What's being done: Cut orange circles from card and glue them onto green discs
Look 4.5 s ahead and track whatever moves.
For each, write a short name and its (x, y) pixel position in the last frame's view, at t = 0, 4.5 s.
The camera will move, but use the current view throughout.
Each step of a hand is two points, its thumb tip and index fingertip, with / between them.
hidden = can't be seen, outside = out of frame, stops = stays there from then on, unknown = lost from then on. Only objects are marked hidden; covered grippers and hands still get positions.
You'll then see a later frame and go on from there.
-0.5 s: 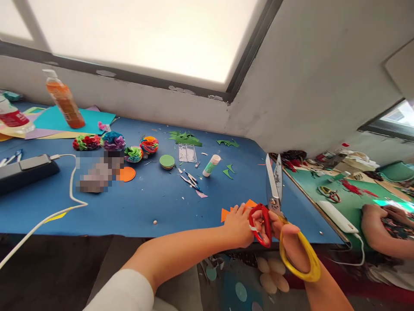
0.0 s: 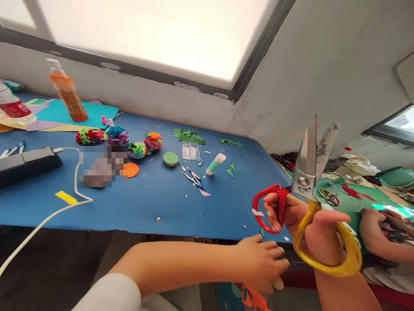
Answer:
scissors with red and yellow handles: (305, 190) (240, 199)
right hand: (352, 211)/(269, 206) (222, 187)/(220, 186)

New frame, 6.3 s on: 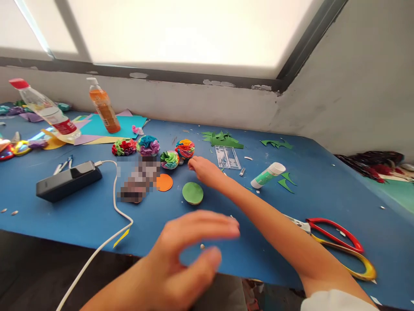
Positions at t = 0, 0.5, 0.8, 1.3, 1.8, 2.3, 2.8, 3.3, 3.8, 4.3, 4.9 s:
thin applicator stick: hidden (224, 197) (217, 198) (201, 196) (202, 196) (201, 198) (200, 204) (201, 202) (200, 201) (202, 192) (197, 196)
small white glue cap: hidden hidden hidden (183, 176) (190, 193) (195, 202) (197, 208) (197, 207) (196, 205) (191, 192) hidden
small multicoloured paper flower: (169, 160) (166, 151) stops
left hand: (210, 244)/(222, 227) (181, 166)/(173, 165) (182, 162)/(178, 160) (186, 181)/(186, 172) (191, 197)/(194, 190) (196, 206)/(197, 198) (196, 208)/(199, 205) (196, 209)/(197, 203) (196, 210)/(197, 202) (192, 197)/(191, 188) (185, 187)/(189, 184)
right hand: (194, 167)/(188, 169) (222, 193)/(218, 191) (219, 197)/(222, 192) (203, 196)/(203, 196) (209, 194)/(204, 199) (207, 201)/(203, 202) (205, 205)/(201, 210) (204, 206)/(202, 211) (205, 204)/(202, 210) (207, 192)/(204, 194) (209, 197)/(201, 201)

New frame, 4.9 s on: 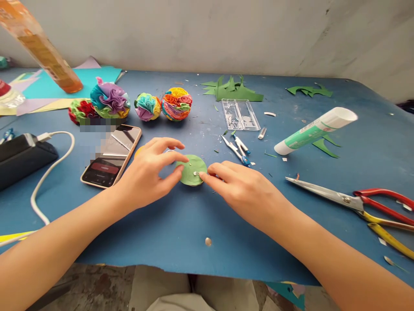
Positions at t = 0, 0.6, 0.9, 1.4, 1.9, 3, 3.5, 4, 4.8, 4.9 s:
thin applicator stick: (198, 174) (198, 174) (199, 174) (199, 173) (213, 162) hidden hidden hidden hidden hidden
white and green glue stick: (313, 132) (313, 132) (313, 132) (313, 132) (313, 132) (250, 133) (201, 152) (198, 153) (201, 159) (200, 147)
left hand: (179, 162)/(185, 156) (181, 176)/(195, 173) (180, 177)/(198, 174) (180, 173)/(192, 171) (184, 172)/(189, 163) (190, 186)/(190, 144) (189, 186)/(190, 145) (189, 186)/(191, 151) (190, 186)/(190, 146) (189, 186)/(188, 143)
right hand: (219, 174)/(206, 180) (218, 178)/(203, 181) (218, 178)/(203, 181) (220, 176)/(206, 179) (226, 164)/(219, 165) (221, 145)/(234, 133) (177, 158)/(186, 163) (175, 153)/(191, 157) (175, 169)/(194, 169) (176, 160)/(194, 163)

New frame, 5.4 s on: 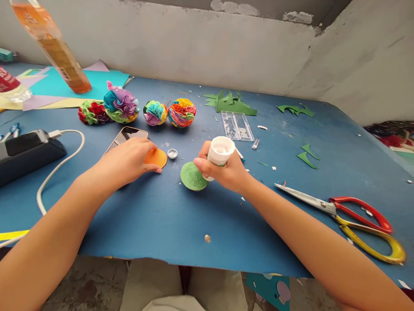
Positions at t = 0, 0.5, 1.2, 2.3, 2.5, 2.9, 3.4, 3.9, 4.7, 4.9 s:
white and green glue stick: (218, 156) (209, 151) (209, 158) (208, 156) (212, 156) (209, 163) (256, 139) (249, 144) (239, 147) (239, 151)
orange card circle: (156, 158) (153, 168) (150, 164) (170, 146) (170, 145) (174, 144) (199, 172) (200, 176) (197, 175) (196, 176)
left hand: (161, 166)/(157, 154) (152, 157)/(153, 154) (151, 150)/(151, 155) (163, 142)/(167, 142) (164, 142)/(167, 140) (168, 143)/(170, 140) (194, 181)/(200, 181) (195, 187)/(200, 187) (193, 200)/(205, 186) (189, 187)/(192, 188)
right hand: (185, 163)/(204, 167) (195, 146)/(200, 145) (193, 173)/(199, 161) (196, 173)/(195, 161) (200, 177)/(199, 165) (201, 178)/(199, 166) (238, 154)/(234, 142) (233, 161)/(233, 149) (228, 164)/(225, 146) (224, 168)/(228, 146)

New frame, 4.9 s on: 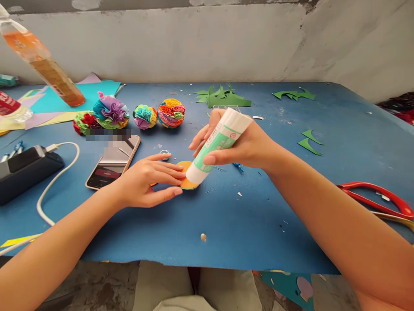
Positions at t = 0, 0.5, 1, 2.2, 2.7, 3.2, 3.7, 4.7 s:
small white glue cap: (165, 154) (165, 154) (165, 154) (169, 154) (169, 151) (173, 160) (173, 167) (186, 183)
white and green glue stick: (217, 145) (203, 163) (200, 209) (212, 141) stops
left hand: (178, 187)/(184, 187) (156, 143)/(153, 154) (167, 164)/(158, 143) (172, 159)/(173, 148) (170, 159)/(174, 144) (175, 169)/(172, 155) (173, 176)/(177, 159) (184, 189)/(189, 176)
right hand: (199, 164)/(208, 142) (200, 184)/(202, 160) (203, 207)/(192, 221) (203, 152)/(207, 135) (219, 165)/(214, 161) (216, 164)/(210, 164) (220, 166)/(214, 172) (206, 183)/(202, 190)

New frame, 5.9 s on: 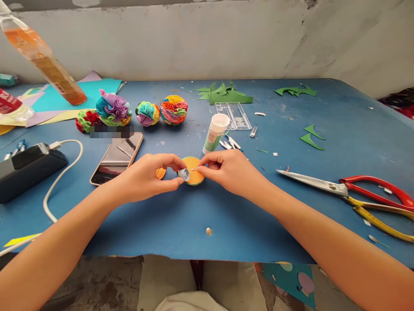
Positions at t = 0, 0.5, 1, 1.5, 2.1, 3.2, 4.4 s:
small white glue cap: (184, 175) (183, 174) (181, 160) (175, 154) (164, 145) stops
white and green glue stick: (215, 134) (215, 134) (215, 134) (215, 134) (215, 134) (215, 136) (200, 143)
left hand: (183, 178)/(186, 171) (183, 179)/(185, 172) (184, 162)/(182, 159) (177, 156)/(174, 151) (184, 171)/(188, 171) (192, 172)/(194, 173) (185, 162)/(187, 163)
right hand: (203, 167)/(200, 173) (207, 161)/(205, 164) (208, 172)/(199, 174) (212, 176)/(209, 184) (211, 178)/(205, 184) (209, 148)/(221, 122) (186, 162)/(189, 132)

